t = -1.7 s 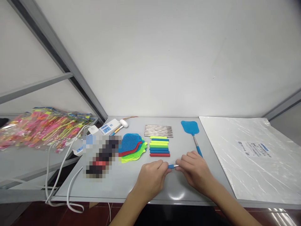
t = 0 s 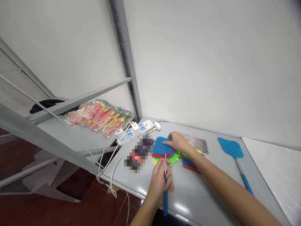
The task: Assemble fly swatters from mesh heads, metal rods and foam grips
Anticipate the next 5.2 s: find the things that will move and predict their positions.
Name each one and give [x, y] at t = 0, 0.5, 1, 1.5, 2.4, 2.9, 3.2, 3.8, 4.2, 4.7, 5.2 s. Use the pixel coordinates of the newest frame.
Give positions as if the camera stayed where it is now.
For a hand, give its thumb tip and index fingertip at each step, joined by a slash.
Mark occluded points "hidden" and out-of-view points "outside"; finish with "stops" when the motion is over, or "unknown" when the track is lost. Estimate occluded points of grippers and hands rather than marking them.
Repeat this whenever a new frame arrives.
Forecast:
telescopic metal rod with blue grip: [166, 182] [170, 183] [217, 196] [218, 203] [223, 184] [224, 187] [223, 185] [231, 192] [232, 193] [231, 192] [236, 185]
blue mesh swatter head: [162, 146] [186, 140] [269, 179] [262, 180] [263, 182] [258, 183] [260, 183] [266, 191] outside outside outside
left hand: [166, 159]/[170, 164] [173, 161]/[177, 166] [225, 174]/[228, 185] [235, 186]/[242, 194] [230, 185]/[232, 192] [228, 187]/[224, 196] [228, 186]/[222, 193] [237, 196]/[228, 201] [224, 194]/[216, 202] [226, 194]/[217, 200] [210, 185]/[202, 195]
right hand: [163, 141]/[168, 139] [195, 139]/[194, 144] [261, 183]/[253, 192] [255, 184]/[250, 201] [253, 185]/[249, 202] [246, 188]/[243, 195] [247, 188]/[239, 192] [235, 190]/[235, 197] unknown

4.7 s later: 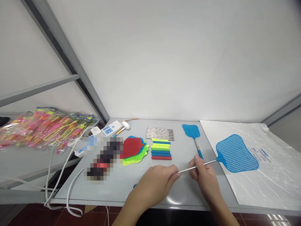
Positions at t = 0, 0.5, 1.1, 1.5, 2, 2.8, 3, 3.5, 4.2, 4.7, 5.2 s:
telescopic metal rod with blue grip: [184, 171] [184, 164] [192, 161] [197, 163] [201, 161] [199, 159] [197, 157] [201, 144] [170, 161] [162, 167] [158, 171]
blue mesh swatter head: [237, 154] [256, 143] [279, 136] outside outside [298, 125] [291, 111] [273, 78] [226, 125] [211, 134] [192, 146]
left hand: [179, 174]/[175, 182] [165, 172]/[160, 184] [169, 172]/[164, 182] [160, 177]/[153, 187] [155, 176]/[150, 188] [142, 177]/[141, 183] [138, 166]/[141, 164] [157, 180]/[162, 179] [130, 173]/[138, 178] [133, 181]/[136, 181] [153, 168]/[156, 168]
right hand: [195, 157]/[192, 171] [224, 144]/[217, 155] [212, 152]/[203, 158] [236, 149]/[224, 154] [247, 145]/[237, 151] [227, 148]/[220, 154] [223, 147]/[217, 154] [192, 150]/[185, 152] [197, 136]/[188, 142] [207, 134]/[199, 135] [188, 145]/[178, 137]

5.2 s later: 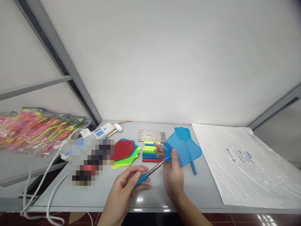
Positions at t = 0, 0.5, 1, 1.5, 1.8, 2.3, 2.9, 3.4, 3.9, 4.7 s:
blue fly swatter: [183, 134] [183, 134] [189, 140] [189, 141] [188, 140] [186, 140] [186, 143] stops
telescopic metal rod with blue grip: [148, 174] [170, 159] [179, 146] [183, 150] [181, 152] stops
blue mesh swatter head: [182, 148] [183, 133] [177, 131] [178, 131] [176, 131] [173, 131] [174, 134] stops
telescopic metal rod: hidden hidden hidden hidden hidden hidden hidden [154, 132] [152, 130] [157, 158]
left hand: [140, 170]/[144, 170] [170, 166]/[167, 155] [185, 155]/[185, 153] [184, 163]/[188, 158] [188, 170]/[188, 160] [187, 170]/[186, 159] [166, 160]/[167, 161] [145, 168]/[146, 166] [147, 167]/[147, 162] [145, 167]/[148, 166]
right hand: [175, 147]/[167, 139] [181, 146]/[177, 144] [190, 156]/[191, 149] [189, 156]/[188, 150] [189, 155]/[188, 149] [188, 153]/[186, 148] [183, 150]/[182, 148] [155, 130]/[156, 133] [156, 128]/[158, 130] [160, 161]/[161, 158]

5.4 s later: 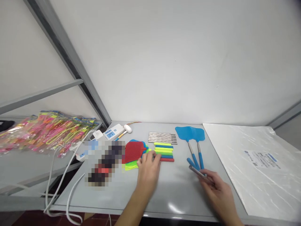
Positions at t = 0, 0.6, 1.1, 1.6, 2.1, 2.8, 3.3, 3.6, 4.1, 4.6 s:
telescopic metal rod: [201, 175] [182, 194] [202, 201] outside outside [159, 207] [145, 175] [143, 149] stops
blue foam grip: hidden [177, 181] [166, 201] outside outside [147, 209] [134, 179] [132, 158] stops
left hand: [158, 161]/[161, 157] [180, 181]/[181, 175] [162, 197]/[161, 193] outside outside [150, 208]/[140, 222] [140, 178]/[133, 185] [135, 163]/[130, 157] [135, 158]/[133, 159] [132, 160]/[134, 158]
right hand: [201, 179]/[200, 174] [188, 190]/[185, 185] [206, 210]/[196, 199] outside outside [168, 207]/[172, 213] [147, 177]/[149, 173] [148, 153]/[151, 151] [143, 152]/[146, 152] [156, 154]/[160, 155]

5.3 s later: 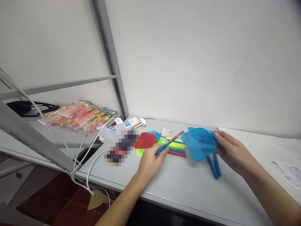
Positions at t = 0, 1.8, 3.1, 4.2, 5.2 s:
telescopic metal rod: [173, 139] [200, 153] [196, 156] [199, 158] [197, 155]
blue foam grip: [160, 150] [185, 148] stops
blue mesh swatter head: [200, 144] hidden [238, 182] [243, 187] [243, 186]
left hand: [167, 149]/[164, 156] [192, 154]/[177, 149] [188, 152]/[175, 148] [190, 153]/[176, 151] [189, 151]/[175, 148]

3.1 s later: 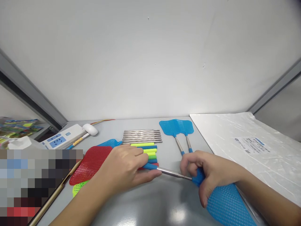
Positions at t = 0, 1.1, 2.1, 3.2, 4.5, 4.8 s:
telescopic metal rod: [170, 173] [174, 174] [171, 172] [172, 174] [153, 136] [161, 144]
blue foam grip: [149, 166] [152, 168] [151, 167] [151, 168] [136, 142] [149, 152]
blue mesh swatter head: [227, 202] [234, 207] [234, 205] [234, 207] [192, 122] [193, 123]
left hand: [158, 171]/[139, 169] [162, 171]/[141, 173] [159, 170]/[139, 170] [159, 170]/[140, 171] [141, 144]/[125, 152] [151, 154]/[145, 161]
right hand: [209, 219]/[187, 177] [208, 218]/[184, 178] [205, 211]/[185, 176] [205, 213]/[185, 178] [212, 116]/[195, 120] [191, 122]/[191, 131]

